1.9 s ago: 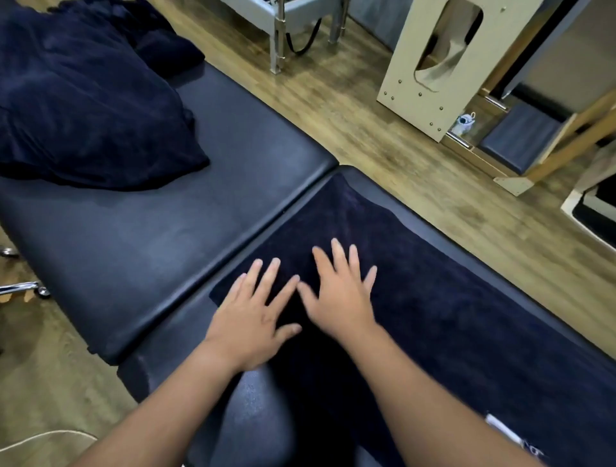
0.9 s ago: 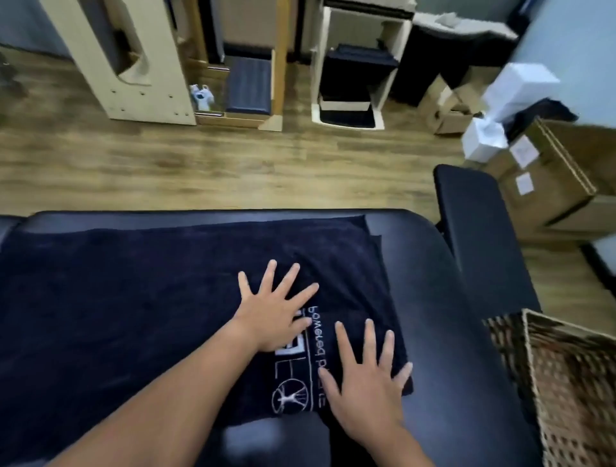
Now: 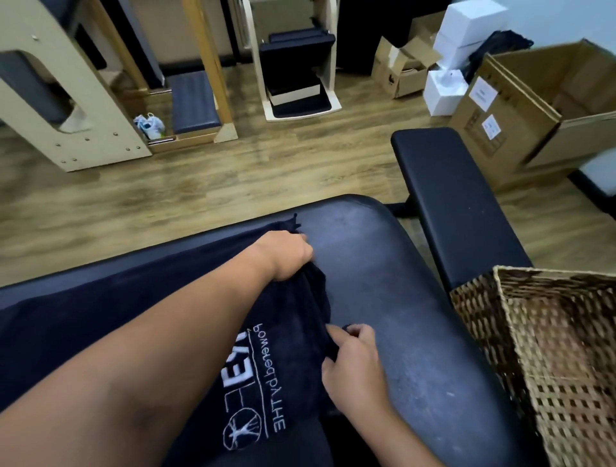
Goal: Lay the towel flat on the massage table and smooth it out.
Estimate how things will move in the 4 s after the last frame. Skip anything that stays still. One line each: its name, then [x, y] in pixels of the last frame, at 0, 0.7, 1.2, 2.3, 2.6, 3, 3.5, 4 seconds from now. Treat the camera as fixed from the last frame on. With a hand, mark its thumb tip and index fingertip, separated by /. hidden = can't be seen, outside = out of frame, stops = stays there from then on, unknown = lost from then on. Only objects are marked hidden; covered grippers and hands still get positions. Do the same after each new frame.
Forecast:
navy towel with white logo: [197, 337] [68, 382] outside outside outside outside outside outside
left hand: [291, 258]/[302, 259] [51, 321]/[78, 307] outside outside outside outside outside outside
right hand: [334, 355]/[322, 319] outside outside [30, 365]/[49, 311] outside outside/[94, 466] outside [69, 342]/[61, 328]

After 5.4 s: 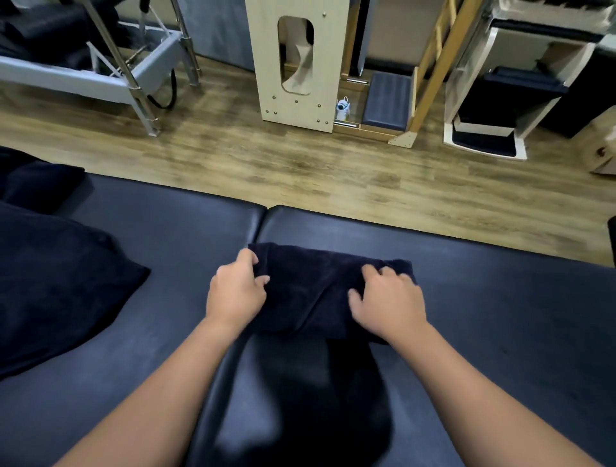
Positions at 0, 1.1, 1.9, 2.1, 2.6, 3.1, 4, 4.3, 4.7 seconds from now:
navy towel with white logo: [322, 292] [310, 286] [309, 281] [309, 281] [316, 287] [461, 320] [577, 304] [575, 287] [564, 276]
left hand: [263, 275]/[253, 266] [209, 309]/[209, 306] [285, 281]/[277, 252] [273, 260]/[253, 239] [279, 271]/[257, 242] [434, 329]/[396, 273] [568, 339]/[545, 282] [578, 322]/[552, 268] [553, 359]/[504, 329]
right hand: [354, 290]/[368, 274] [338, 306]/[344, 259] [339, 297]/[342, 252] [350, 284]/[380, 261] [354, 302]/[386, 280] [504, 347]/[539, 323] outside outside [607, 366]/outside

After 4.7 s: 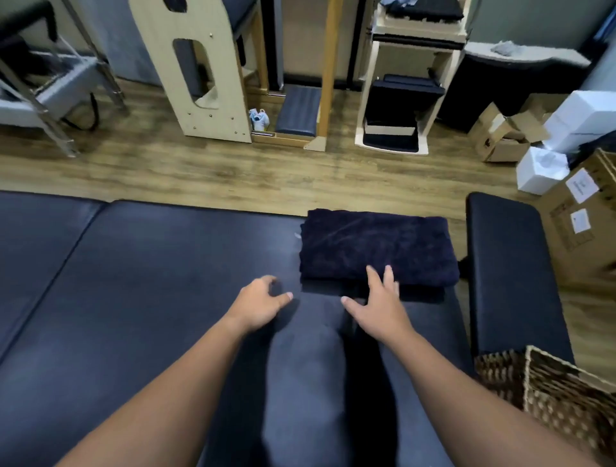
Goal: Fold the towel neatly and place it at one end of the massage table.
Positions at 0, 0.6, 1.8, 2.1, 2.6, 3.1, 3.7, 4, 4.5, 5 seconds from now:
left hand: [293, 295]/[275, 280] outside outside outside outside outside outside outside outside outside
right hand: [344, 298]/[367, 267] outside outside outside outside outside outside outside outside outside

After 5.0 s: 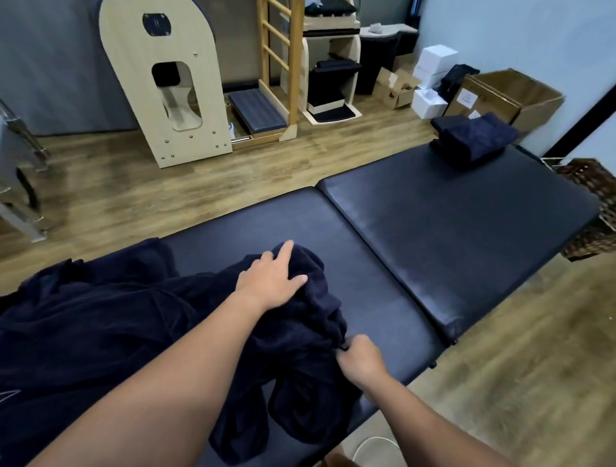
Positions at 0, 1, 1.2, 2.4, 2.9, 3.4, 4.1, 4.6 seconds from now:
navy towel with white logo: [178, 332] [273, 294] [275, 297] [372, 258] [410, 217] [369, 216] [388, 206] [378, 221]
left hand: [303, 275]/[288, 246] [372, 257]/[362, 247] [373, 272]/[360, 263] [406, 222]/[410, 214] [436, 176]/[427, 154] [430, 216]/[415, 207] [449, 215]/[434, 188] [442, 233]/[436, 236]
right hand: [333, 350]/[342, 361] [439, 290]/[445, 285] [449, 292]/[445, 289] [486, 257]/[475, 244] [504, 215]/[506, 207] [513, 224]/[506, 225] [532, 201]/[529, 207] [472, 228]/[478, 228]

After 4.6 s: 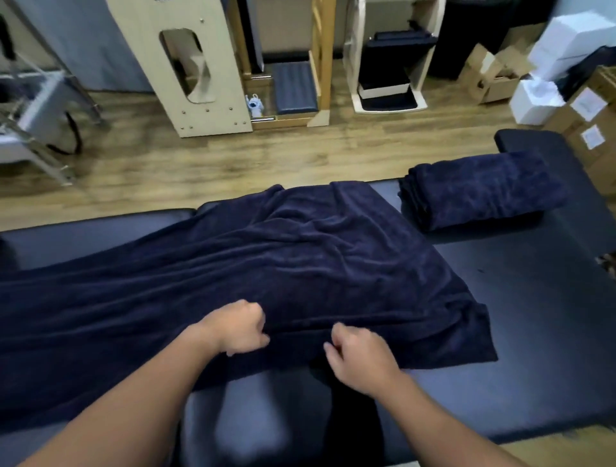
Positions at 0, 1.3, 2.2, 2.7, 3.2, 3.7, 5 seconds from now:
navy towel with white logo: [193, 289] [118, 305] [139, 366] [120, 392] [140, 388] [128, 370] [201, 284]
left hand: [264, 339]/[248, 341] [134, 362]/[147, 351] outside/[178, 458] outside outside [257, 440]/[239, 441] [305, 274]/[303, 239]
right hand: [328, 346]/[342, 350] [304, 345]/[306, 352] outside outside outside/[366, 445] outside [393, 291]/[393, 272]

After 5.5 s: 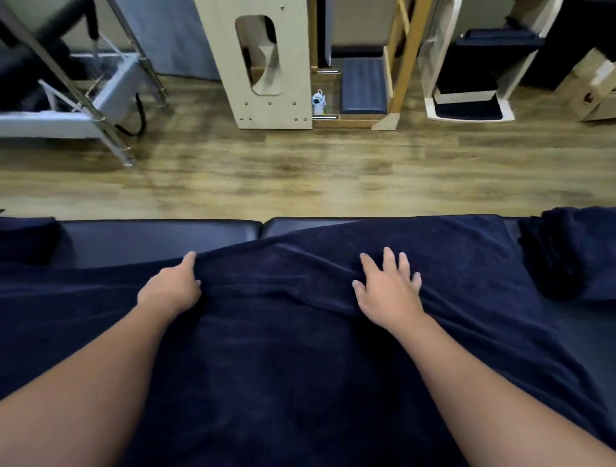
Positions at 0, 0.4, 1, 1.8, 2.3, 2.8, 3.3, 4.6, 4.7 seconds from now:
navy towel with white logo: [241, 351] [210, 351] [213, 324] [185, 357] [148, 380] [60, 464] outside outside outside
left hand: [196, 278]/[191, 252] [158, 274]/[161, 272] [197, 245]/[202, 234] outside outside/[48, 432] outside outside outside outside
right hand: [356, 279]/[367, 255] [300, 255]/[287, 239] [282, 245]/[295, 224] outside outside outside outside outside outside

